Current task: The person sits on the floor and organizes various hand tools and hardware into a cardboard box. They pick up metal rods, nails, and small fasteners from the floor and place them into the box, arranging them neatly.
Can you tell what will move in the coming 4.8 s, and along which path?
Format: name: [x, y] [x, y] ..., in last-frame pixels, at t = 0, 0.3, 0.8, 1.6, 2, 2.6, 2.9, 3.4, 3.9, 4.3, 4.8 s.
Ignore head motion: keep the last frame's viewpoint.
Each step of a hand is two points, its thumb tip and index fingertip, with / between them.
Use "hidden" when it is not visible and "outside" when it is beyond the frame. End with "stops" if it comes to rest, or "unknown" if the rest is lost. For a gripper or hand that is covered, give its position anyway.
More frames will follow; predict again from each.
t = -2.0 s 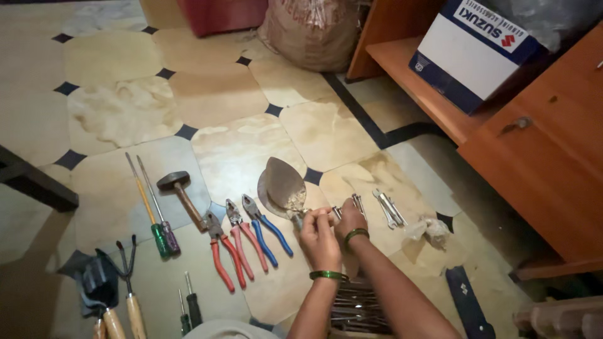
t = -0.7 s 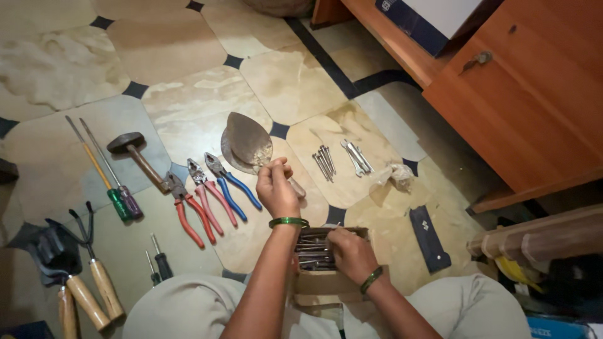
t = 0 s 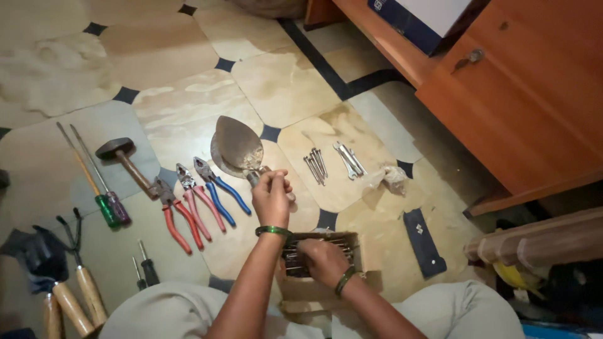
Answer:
small bunch of long steel nails: [313, 169] [313, 169] [313, 169] [313, 169] [313, 169] [319, 167] [319, 171] [318, 172] [319, 248] [324, 244] hidden
left hand: [280, 174]/[286, 173] [286, 177]/[292, 177] [286, 180]/[291, 180] [308, 188]/[313, 194] [323, 196]/[317, 203] [319, 154]/[308, 149] [319, 158]/[315, 159] [308, 162]/[308, 164] [319, 245]/[313, 245] [318, 245]/[314, 246] [325, 259]/[318, 251]
right hand: [309, 258]/[301, 251] [303, 256]/[298, 253] [300, 253]/[307, 244] [366, 241]/[371, 240] [352, 241]/[356, 240] [360, 226]/[365, 228] [358, 225]/[365, 228] [360, 223]/[364, 226] [369, 221]/[370, 225] stops

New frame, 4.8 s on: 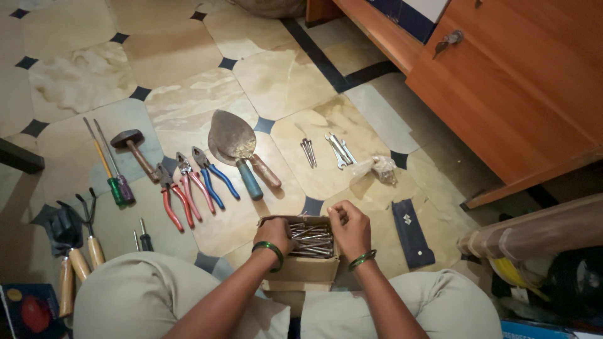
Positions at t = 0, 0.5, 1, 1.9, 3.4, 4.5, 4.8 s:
small bunch of long steel nails: [309, 153] [309, 153] [309, 153] [309, 153] [305, 153] [301, 247] [300, 241]
left hand: [292, 243]/[288, 236] [280, 235]/[284, 232] [293, 228]/[294, 225] [270, 183]/[273, 180] [265, 173]/[266, 171] [259, 175]/[261, 171] [259, 177]/[259, 174]
right hand: [329, 209]/[333, 212] [328, 210]/[332, 212] [330, 208]/[334, 211] [325, 212]/[330, 203] [305, 158]/[306, 155] [308, 248]/[303, 243] [307, 242]/[303, 237]

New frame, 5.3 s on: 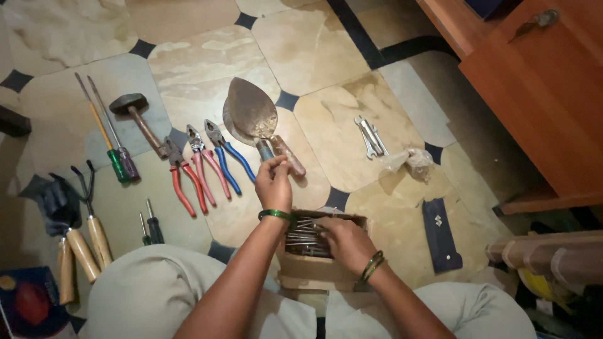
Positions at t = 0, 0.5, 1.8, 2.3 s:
dark Suzuki tool pouch: [441, 235] [441, 235] [352, 202] [350, 191]
left hand: [283, 163]/[284, 158] [283, 162]/[283, 158] [356, 195]/[358, 188] [323, 177]/[331, 171]
right hand: [326, 235]/[318, 226] [372, 213]/[355, 196] [357, 229]/[363, 203] [370, 209]/[383, 190]

